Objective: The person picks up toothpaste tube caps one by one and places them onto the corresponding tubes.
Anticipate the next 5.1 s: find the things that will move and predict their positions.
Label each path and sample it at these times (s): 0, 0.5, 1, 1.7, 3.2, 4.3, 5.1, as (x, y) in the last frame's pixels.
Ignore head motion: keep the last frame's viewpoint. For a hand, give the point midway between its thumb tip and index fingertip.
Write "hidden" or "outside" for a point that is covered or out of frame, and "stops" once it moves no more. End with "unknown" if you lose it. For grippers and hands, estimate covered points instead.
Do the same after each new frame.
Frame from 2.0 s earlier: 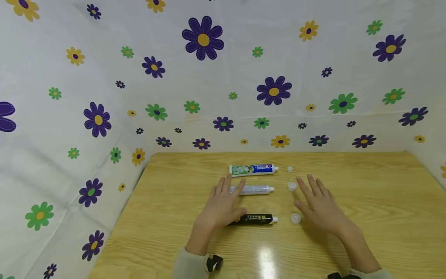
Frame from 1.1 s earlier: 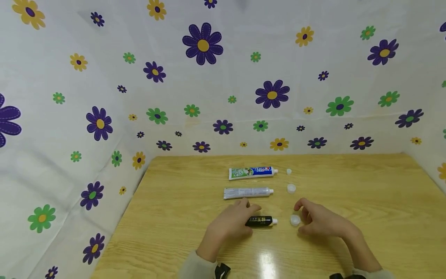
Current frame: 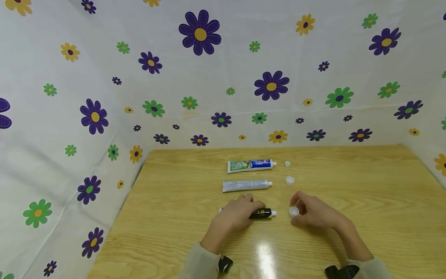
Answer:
black toothpaste tube: (249, 213) (249, 213) (249, 212) (245, 207) (238, 199) (245, 185) (261, 188)
large white toothpaste cap: (293, 212) (294, 212) (293, 211) (293, 213) (294, 214) (291, 187) (293, 182)
left hand: (250, 210) (251, 209) (250, 207) (247, 200) (240, 192) (245, 178) (259, 182)
right hand: (280, 208) (280, 208) (280, 208) (279, 209) (280, 211) (276, 184) (277, 179)

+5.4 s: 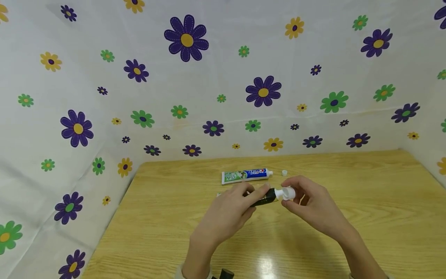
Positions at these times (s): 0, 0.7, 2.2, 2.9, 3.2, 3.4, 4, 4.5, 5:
large white toothpaste cap: (289, 193) (284, 196) (282, 200) (284, 200) (284, 200) (285, 201) (285, 204) (282, 199) (281, 198)
right hand: (272, 191) (269, 194) (267, 199) (267, 201) (268, 201) (270, 201) (278, 201) (275, 185) (275, 198)

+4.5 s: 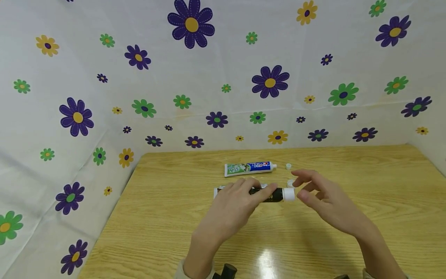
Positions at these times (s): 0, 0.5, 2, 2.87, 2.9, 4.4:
right hand: (281, 179) (281, 193) (276, 192) (284, 192) (285, 192) (276, 193)

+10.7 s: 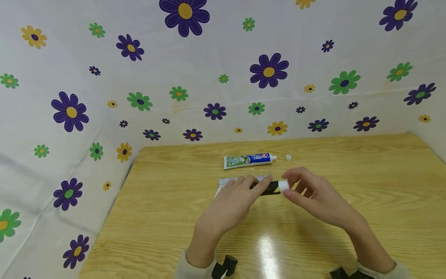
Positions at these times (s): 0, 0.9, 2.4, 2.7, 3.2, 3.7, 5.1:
black toothpaste tube: (253, 188) (254, 188) (263, 189) (263, 187) (261, 195) (263, 204) (263, 210)
large white toothpaste cap: (284, 185) (286, 186) (293, 180) (299, 179) (295, 189) (294, 202) (293, 210)
left hand: (252, 185) (257, 185) (261, 185) (243, 189) (239, 197) (237, 205) (236, 209)
right hand: (273, 182) (275, 185) (281, 173) (285, 172) (282, 183) (280, 199) (279, 208)

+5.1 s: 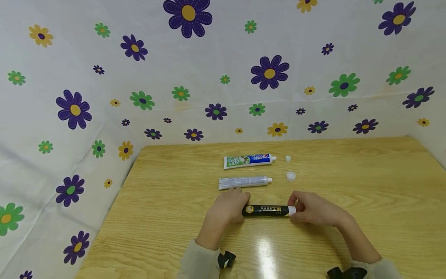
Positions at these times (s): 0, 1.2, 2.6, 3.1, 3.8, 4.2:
silver-white toothpaste tube: (245, 182) (245, 182) (245, 181) (246, 182) (245, 178) (245, 170)
left hand: (236, 209) (237, 193) (234, 178) (236, 179) (235, 176) (234, 169)
right hand: (278, 208) (283, 190) (279, 169) stops

